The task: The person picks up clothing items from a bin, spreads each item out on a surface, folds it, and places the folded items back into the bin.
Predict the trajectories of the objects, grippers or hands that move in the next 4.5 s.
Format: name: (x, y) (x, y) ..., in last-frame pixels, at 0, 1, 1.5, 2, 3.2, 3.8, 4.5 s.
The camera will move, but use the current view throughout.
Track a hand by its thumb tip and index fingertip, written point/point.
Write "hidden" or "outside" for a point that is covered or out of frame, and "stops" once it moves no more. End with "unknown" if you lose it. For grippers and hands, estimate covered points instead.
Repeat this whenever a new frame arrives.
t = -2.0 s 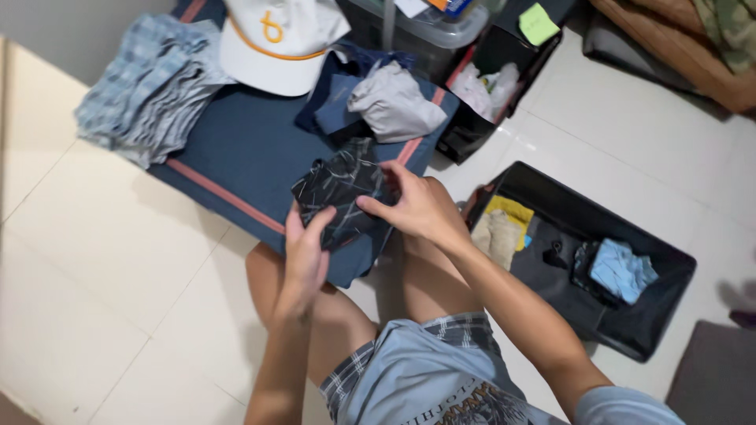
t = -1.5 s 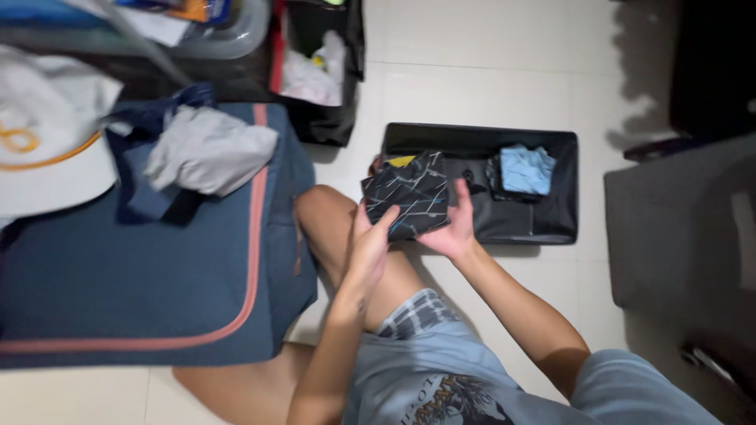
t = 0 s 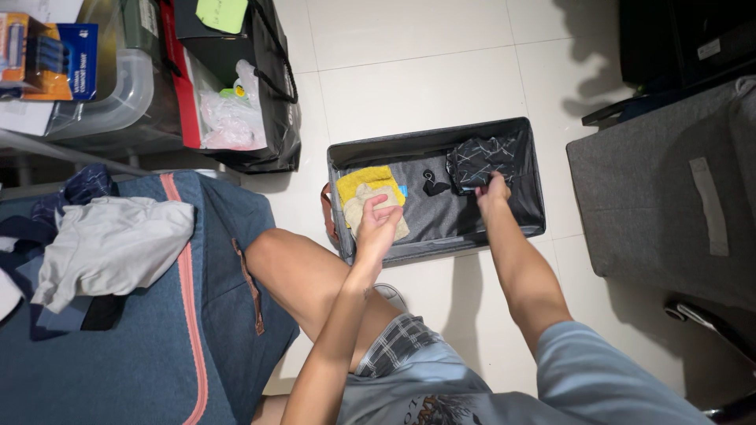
black line-patterned underwear: (482, 163) (433, 261) stops
light gray boxer briefs: (112, 246) (66, 261) outside outside outside outside outside
left hand: (400, 209)/(387, 197) (22, 287)/outside outside outside outside outside outside
right hand: (493, 167)/(490, 170) (135, 310)/(98, 267) (20, 402)/outside outside outside outside (133, 340)/(75, 365)

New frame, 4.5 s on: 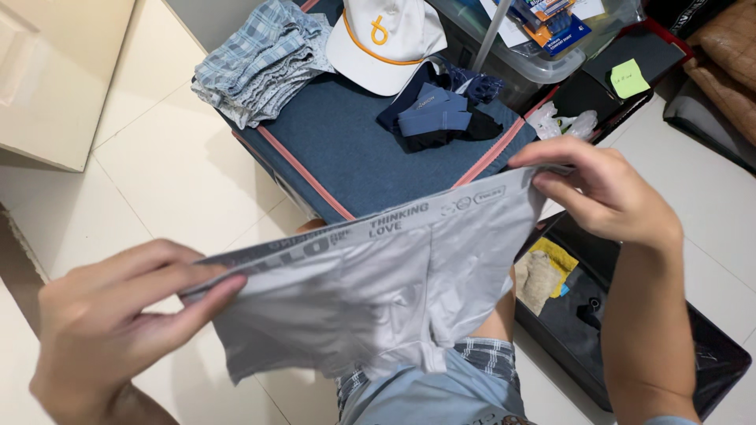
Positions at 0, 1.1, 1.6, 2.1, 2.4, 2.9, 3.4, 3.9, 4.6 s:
light gray boxer briefs: (378, 283) (358, 219) (376, 188) (357, 190) (364, 192) (366, 189) (355, 197) (347, 192) (377, 189)
left hand: (231, 281)/(216, 268) (222, 211)/(194, 214) (300, 142)/(285, 122) (422, 141)/(416, 137) (378, 134)/(387, 141) (369, 136)/(371, 136) (334, 150)/(305, 124) (299, 187)/(303, 188) (386, 211)/(395, 183)
right hand: (545, 184)/(524, 168) (529, 157)/(533, 161) (439, 120)/(456, 96) (412, 168)/(411, 150) (403, 199)/(404, 165) (370, 242)/(363, 222) (354, 193)/(352, 149) (348, 196)/(353, 150) (384, 145)/(390, 133)

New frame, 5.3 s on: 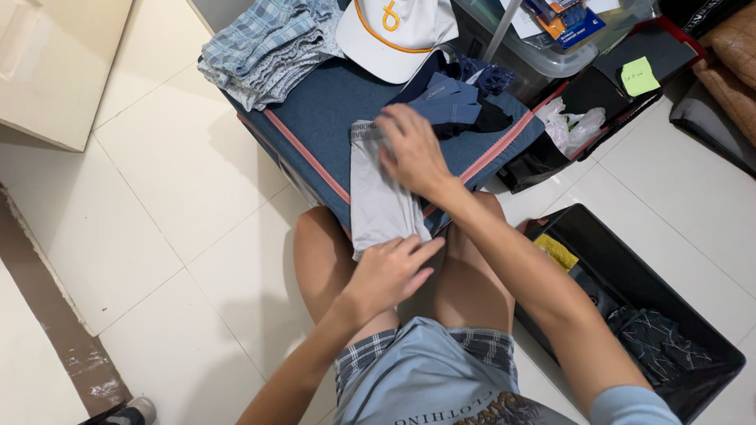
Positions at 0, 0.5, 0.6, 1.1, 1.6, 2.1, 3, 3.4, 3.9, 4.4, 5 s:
light gray boxer briefs: (384, 192) (391, 193) (391, 191) (391, 147) (390, 143) (452, 169) (689, 348) (694, 351) (678, 343) stops
left hand: (424, 272)/(438, 240) (369, 258)/(394, 232) (365, 254)/(388, 234) (372, 124)/(364, 104) (378, 140)/(364, 130) (418, 178)/(422, 160) (563, 277)/(557, 266) (558, 283)/(552, 272) (566, 285)/(560, 271) (555, 288)/(550, 273) (551, 288)/(548, 270)
right hand: (386, 152)/(380, 121) (376, 193)/(370, 152) (380, 198)/(372, 163) (417, 149)/(409, 133) (402, 163)/(427, 137) (467, 182)/(453, 169) (676, 361)/(671, 337) (685, 364)/(680, 340) (659, 349)/(665, 367) (646, 353)/(678, 388) (624, 331)/(671, 333)

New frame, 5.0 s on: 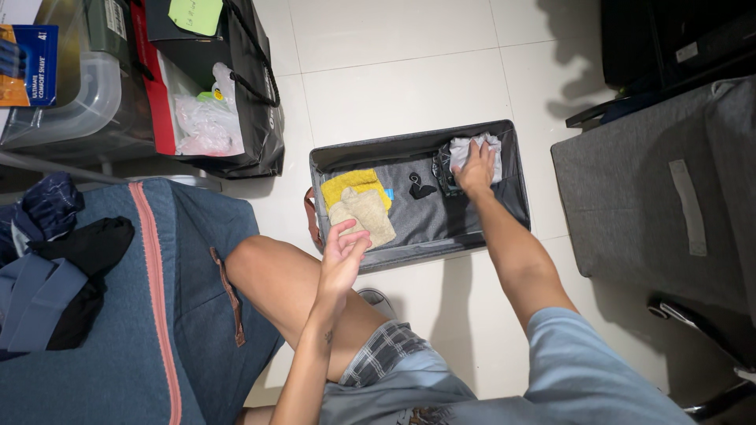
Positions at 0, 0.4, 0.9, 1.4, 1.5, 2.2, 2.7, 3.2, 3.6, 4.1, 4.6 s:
light gray boxer briefs: (476, 157) (478, 159) (462, 200) stops
black boxer briefs with blue waistband: (59, 287) (59, 287) (59, 287) (14, 296) outside outside outside outside outside outside outside
left hand: (366, 239)/(355, 221) (367, 241)/(354, 222) (133, 290)/(77, 276) (17, 331)/outside outside outside outside outside unknown
right hand: (454, 169)/(475, 138) (450, 159)/(474, 133) (401, 183)/(407, 162) (205, 283)/(184, 257) (139, 324)/(91, 284) outside outside outside outside outside outside

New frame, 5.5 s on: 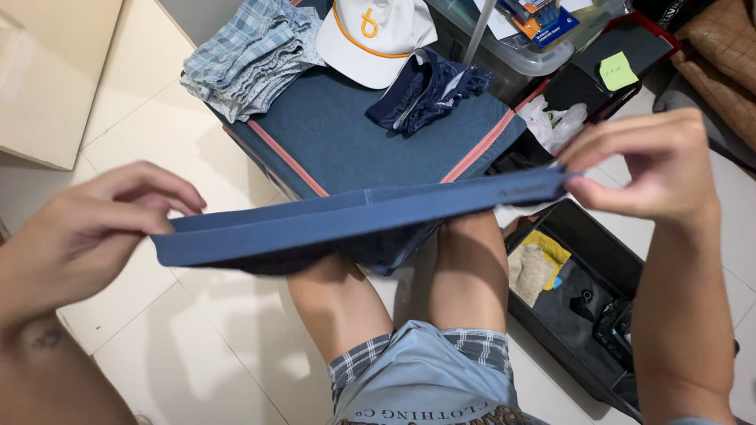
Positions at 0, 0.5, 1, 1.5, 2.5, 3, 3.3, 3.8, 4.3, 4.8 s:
black boxer briefs with blue waistband: (360, 227) (380, 197) (381, 193) (358, 191) (365, 186) (356, 196) (353, 198) (381, 206) (382, 199) (382, 200)
left hand: (150, 226)/(180, 237) (288, 150)/(287, 155) (303, 148)/(289, 122) (413, 140)/(420, 150) (370, 137)/(362, 134) (305, 171)/(280, 161) (295, 189)/(298, 196) (375, 175)/(368, 169) (388, 240)/(392, 205) (420, 257)/(417, 231)
right hand: (565, 165)/(567, 159) (457, 138)/(465, 127) (454, 146)/(472, 128) (411, 163)/(417, 136) (368, 252)/(361, 228) (363, 188)/(361, 147) (358, 189)/(359, 153) (378, 144)/(372, 137) (393, 141)/(394, 130) (394, 137)/(392, 131)

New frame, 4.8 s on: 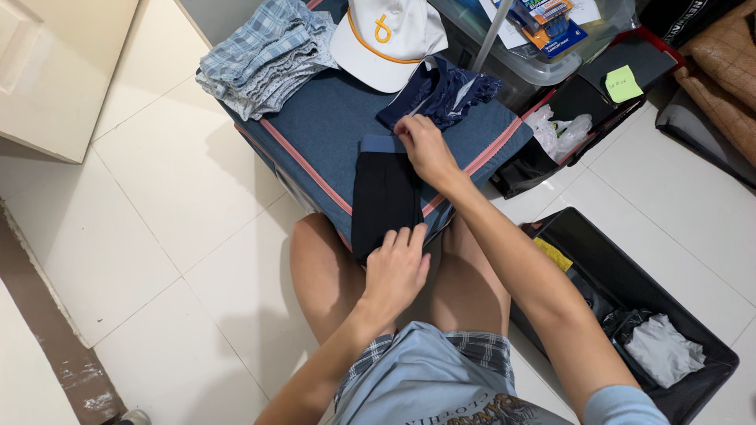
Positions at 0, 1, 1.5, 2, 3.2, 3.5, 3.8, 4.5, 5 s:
black boxer briefs with blue waistband: (387, 198) (385, 203) (386, 193) (386, 182) (392, 169) (388, 161) (389, 164) (312, 131) (308, 124)
left hand: (424, 256)/(422, 230) (360, 245)/(357, 255) (355, 222)/(371, 220) (353, 175)/(354, 185) (372, 159)/(356, 147) (361, 141)/(351, 140) (376, 159)/(348, 156) (292, 118)/(285, 110) (318, 143)/(304, 132)
right hand: (400, 136)/(399, 130) (383, 220)/(373, 183) (394, 244)/(380, 209) (394, 247)/(391, 183) (405, 163)/(415, 141) (405, 144)/(411, 125) (403, 160)/(429, 129) (371, 169)/(388, 140) (427, 136)/(430, 98)

